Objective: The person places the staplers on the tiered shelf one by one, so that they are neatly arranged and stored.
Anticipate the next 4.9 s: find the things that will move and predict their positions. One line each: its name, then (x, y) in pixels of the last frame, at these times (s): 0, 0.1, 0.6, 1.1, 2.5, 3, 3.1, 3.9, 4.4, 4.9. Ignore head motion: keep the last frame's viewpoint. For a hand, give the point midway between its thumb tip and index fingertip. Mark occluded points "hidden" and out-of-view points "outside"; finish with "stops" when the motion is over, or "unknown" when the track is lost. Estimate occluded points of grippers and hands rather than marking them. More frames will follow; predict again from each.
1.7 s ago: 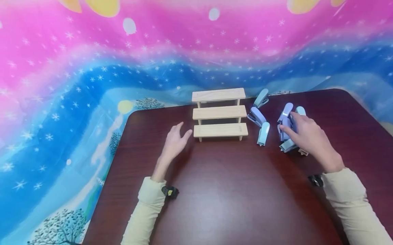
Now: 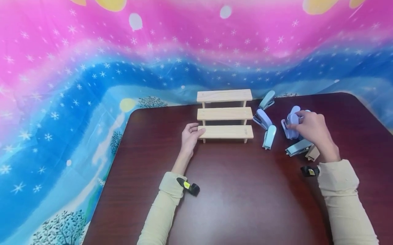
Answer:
lavender stapler: (291, 127) (291, 125) (285, 104) (275, 92) (243, 89) stops
right hand: (295, 121) (296, 118) (289, 98) (280, 83) (247, 81) (263, 88) (268, 92) (274, 124) (269, 131) (267, 133)

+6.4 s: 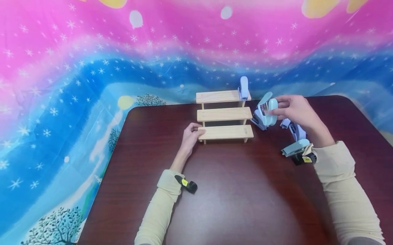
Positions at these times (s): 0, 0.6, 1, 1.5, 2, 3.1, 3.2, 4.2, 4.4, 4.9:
mint green stapler: (269, 112) (266, 96) (260, 89) (247, 83) (235, 85) (225, 88) stops
right hand: (274, 105) (270, 87) (263, 81) (251, 75) (238, 77) (227, 83) (227, 83) (289, 91) (295, 98) (298, 105)

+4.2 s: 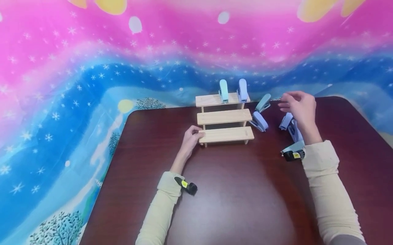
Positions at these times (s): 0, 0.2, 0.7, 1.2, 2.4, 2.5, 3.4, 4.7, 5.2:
lavender stapler: (295, 130) (295, 130) (295, 130) (295, 130) (300, 125) (300, 123) (299, 120) (296, 113) (286, 95)
right hand: (287, 93) (293, 99) (296, 107) (304, 115) (306, 121) (305, 119) (304, 113) (301, 105) (292, 85)

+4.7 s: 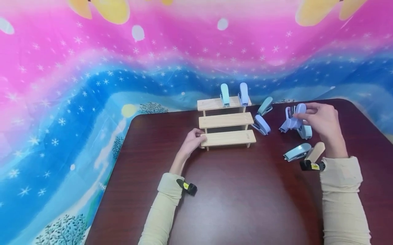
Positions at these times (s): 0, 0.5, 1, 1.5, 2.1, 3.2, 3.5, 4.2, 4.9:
lavender stapler: (297, 116) (286, 98) (274, 90) (263, 87) (245, 87) (219, 94) (216, 96) (210, 97) (209, 97)
right hand: (302, 108) (293, 88) (280, 80) (267, 77) (248, 79) (221, 86) (218, 89) (210, 92) (233, 93)

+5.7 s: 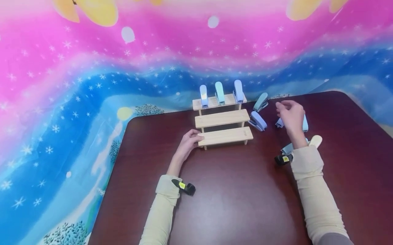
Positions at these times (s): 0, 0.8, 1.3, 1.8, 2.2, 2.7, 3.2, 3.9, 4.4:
light blue stapler: (305, 124) (299, 121) (300, 114) (282, 103) (259, 108) (248, 111) (248, 111) stops
right hand: (283, 101) (305, 119) (308, 112) (290, 99) (265, 104) (251, 109) (249, 107) (259, 102) (281, 102)

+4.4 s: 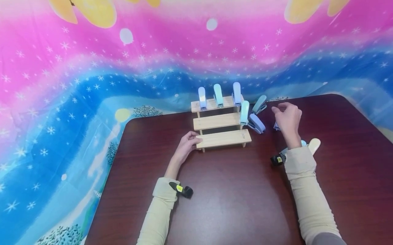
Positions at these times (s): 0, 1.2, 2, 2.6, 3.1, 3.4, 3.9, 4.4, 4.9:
lavender stapler: (277, 125) (279, 118) (273, 103) (242, 107) (226, 117) stops
right hand: (279, 104) (283, 118) (277, 98) (245, 103) (230, 114) (226, 113) (244, 98) (259, 110) (256, 121)

